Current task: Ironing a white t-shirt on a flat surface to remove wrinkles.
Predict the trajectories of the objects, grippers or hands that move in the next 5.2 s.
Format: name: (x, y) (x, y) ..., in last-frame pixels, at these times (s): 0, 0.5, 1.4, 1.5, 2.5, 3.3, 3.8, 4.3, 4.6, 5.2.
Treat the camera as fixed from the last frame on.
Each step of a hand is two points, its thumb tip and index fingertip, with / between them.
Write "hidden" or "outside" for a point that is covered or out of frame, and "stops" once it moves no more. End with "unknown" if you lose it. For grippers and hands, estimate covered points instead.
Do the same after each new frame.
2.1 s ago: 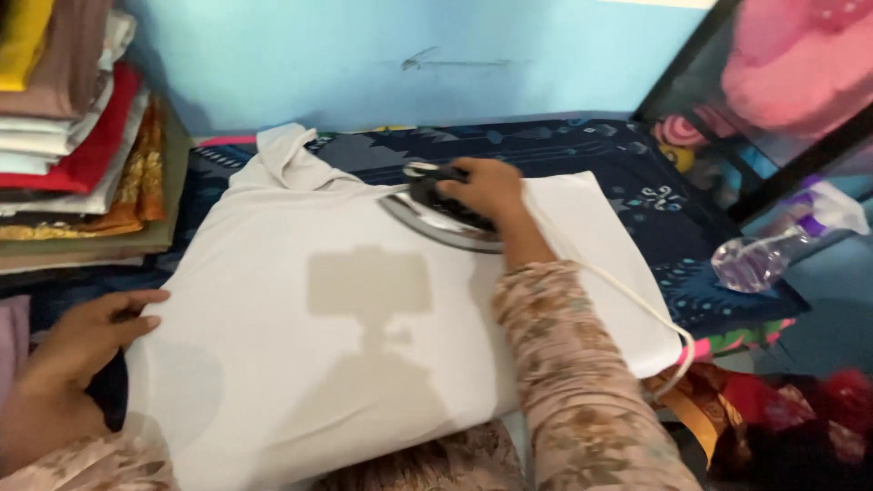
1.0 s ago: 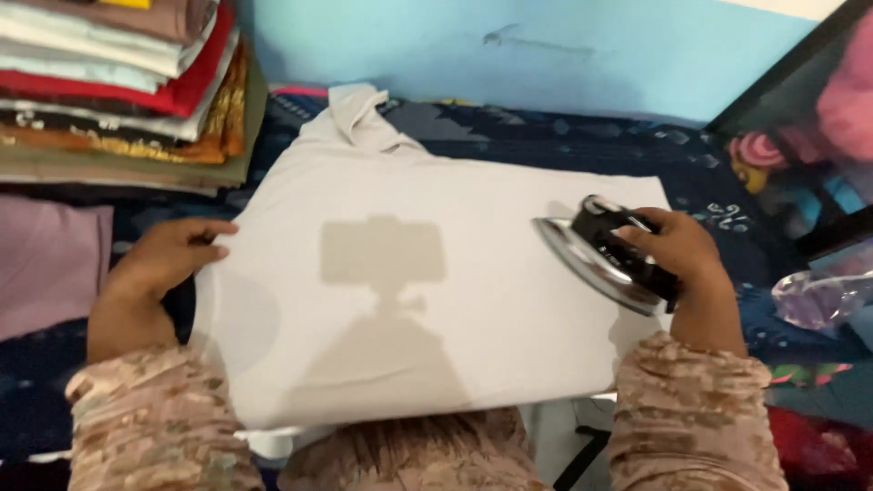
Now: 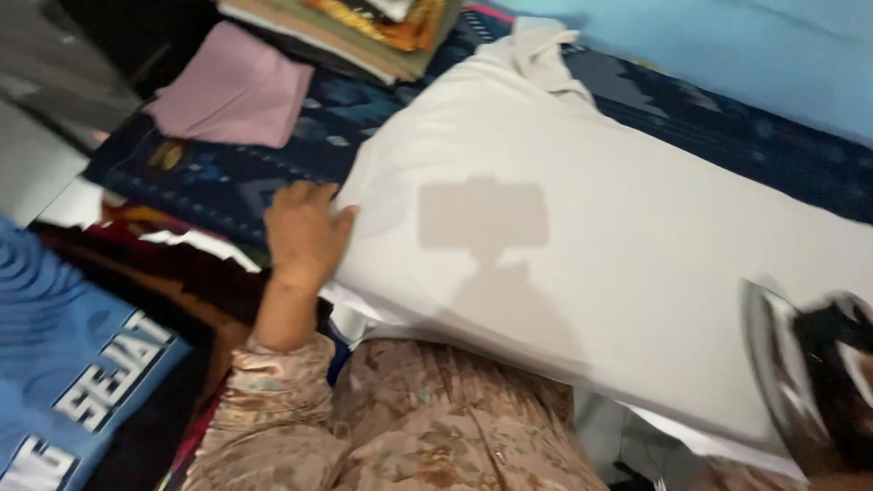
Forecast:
black and chrome clothes iron: (609, 324) (685, 346) (731, 337) (818, 372) (660, 384) (569, 237) (553, 212) (864, 331) (750, 266) (468, 145)
white t-shirt: (580, 252) (544, 237) (554, 251) (561, 255) (558, 248) (568, 244) stops
left hand: (351, 213)/(335, 189) (335, 223)/(331, 214) (323, 246)/(303, 231) (323, 254)/(303, 234) (272, 265)/(257, 246) (412, 201)/(397, 175) (442, 219)/(418, 171) (460, 258)/(452, 207) (460, 257)/(450, 207) (448, 240)/(441, 214)

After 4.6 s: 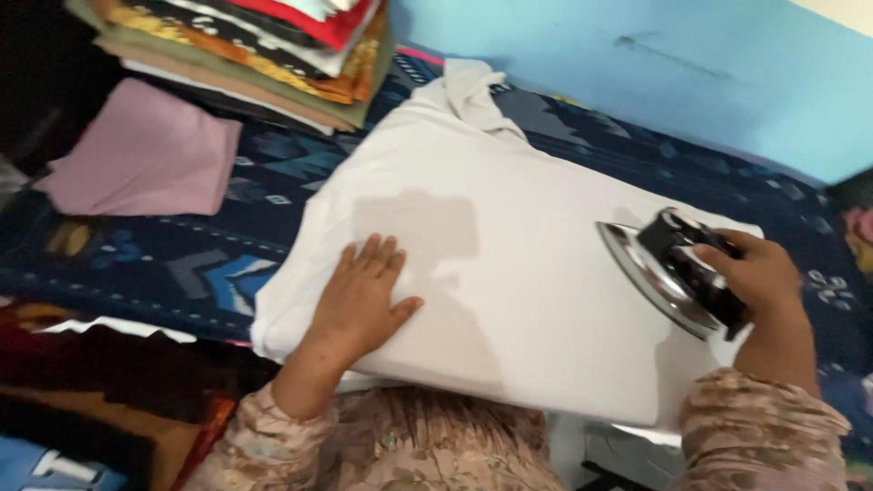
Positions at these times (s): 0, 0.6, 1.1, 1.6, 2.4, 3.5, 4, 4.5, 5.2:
black and chrome clothes iron: (671, 273) (412, 189) (655, 239) (726, 278) (423, 161) (435, 157) (445, 157) (479, 194) (441, 186)
left hand: (418, 300)/(401, 251) (405, 287)/(394, 259) (406, 291)/(395, 261) (411, 295)/(398, 265) (410, 289)/(397, 274) (416, 285)/(399, 285) (412, 288)/(395, 291) stops
right hand: (699, 249)/(712, 238) (417, 161)/(424, 138) (675, 207)/(689, 199) (747, 247)/(775, 244) (423, 127)/(439, 103) (430, 113)/(455, 97) (438, 116)/(463, 99) (482, 161)/(503, 139) (441, 154)/(453, 131)

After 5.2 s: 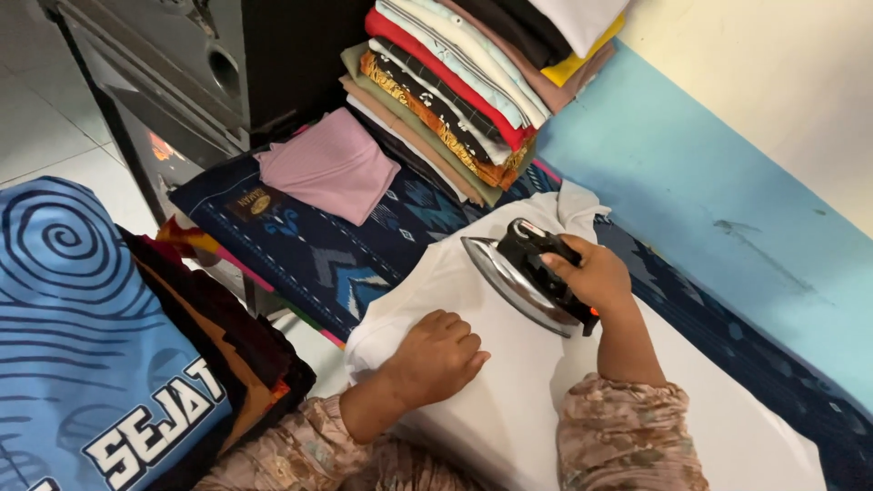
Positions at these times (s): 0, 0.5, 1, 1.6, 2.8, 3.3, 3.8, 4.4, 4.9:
black and chrome clothes iron: (532, 278) (556, 279) (547, 281) (542, 258) (551, 255) (545, 253) (556, 268) outside (683, 367)
right hand: (546, 253)/(558, 239) (571, 252)/(587, 240) (563, 256)/(576, 245) (554, 225)/(574, 218) (569, 222)/(581, 226) (558, 221)/(582, 211) (570, 238)/(588, 229) (828, 482)/outside (708, 347)/(719, 339)

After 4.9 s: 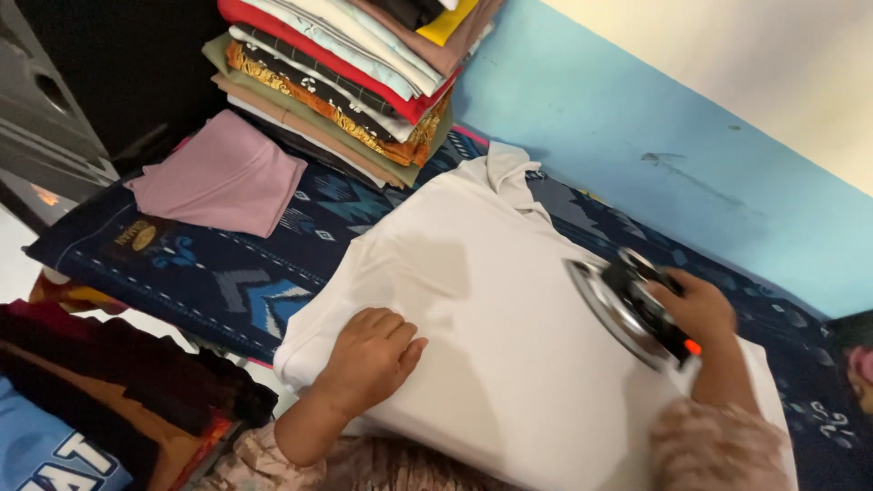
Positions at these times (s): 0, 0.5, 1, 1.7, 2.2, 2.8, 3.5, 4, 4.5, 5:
black and chrome clothes iron: (630, 308) (522, 269) (744, 387) (575, 355) (446, 261) (506, 392) (481, 270) (474, 374) (659, 420) (624, 354)
white t-shirt: (525, 341) (525, 341) (525, 341) (525, 341) (525, 341) (525, 341) (525, 341) (525, 341) (545, 343) (544, 339)
left hand: (423, 339)/(405, 346) (417, 336)/(408, 335) (415, 336)/(409, 329) (421, 344)/(401, 349) (411, 339)/(404, 333) (408, 337)/(397, 337) (418, 339)/(409, 332) (396, 267)/(392, 265) (403, 208)/(382, 209) (386, 208)/(384, 202)
right hand: (649, 284)/(661, 274) (535, 244)/(540, 231) (774, 361)/(790, 367) (602, 342)/(605, 318) (456, 235)/(471, 214) (542, 389)/(538, 353) (491, 242)/(506, 224) (501, 369)/(496, 327) (694, 409)/(706, 394) (651, 344)/(661, 326)

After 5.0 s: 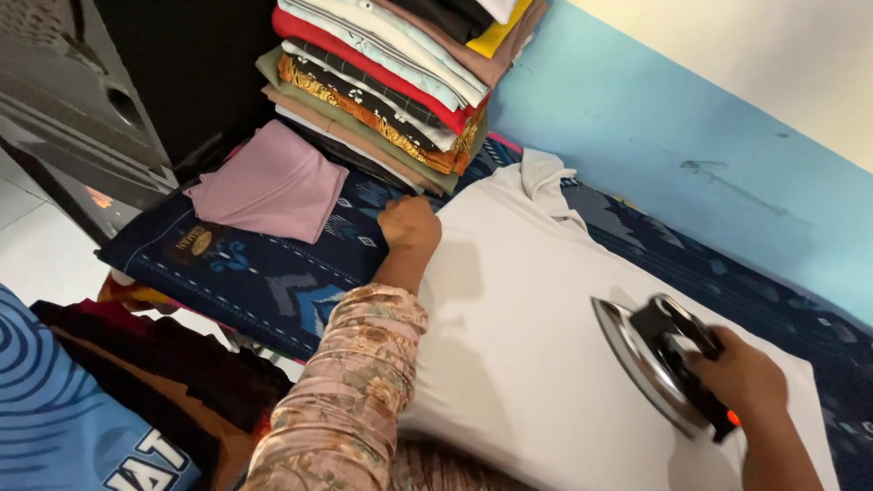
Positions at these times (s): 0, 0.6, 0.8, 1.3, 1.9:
black and chrome clothes iron: (664, 366) (526, 262) (504, 246) (617, 321) (797, 449)
left hand: (424, 215)/(422, 209) (436, 212)/(428, 210) (431, 212)/(428, 210) (411, 225)/(428, 221) (414, 235)/(429, 218)
right hand: (693, 357)/(703, 338) (558, 252)/(558, 227) (535, 235)/(537, 216) (658, 319)/(663, 296) (851, 468)/(852, 430)

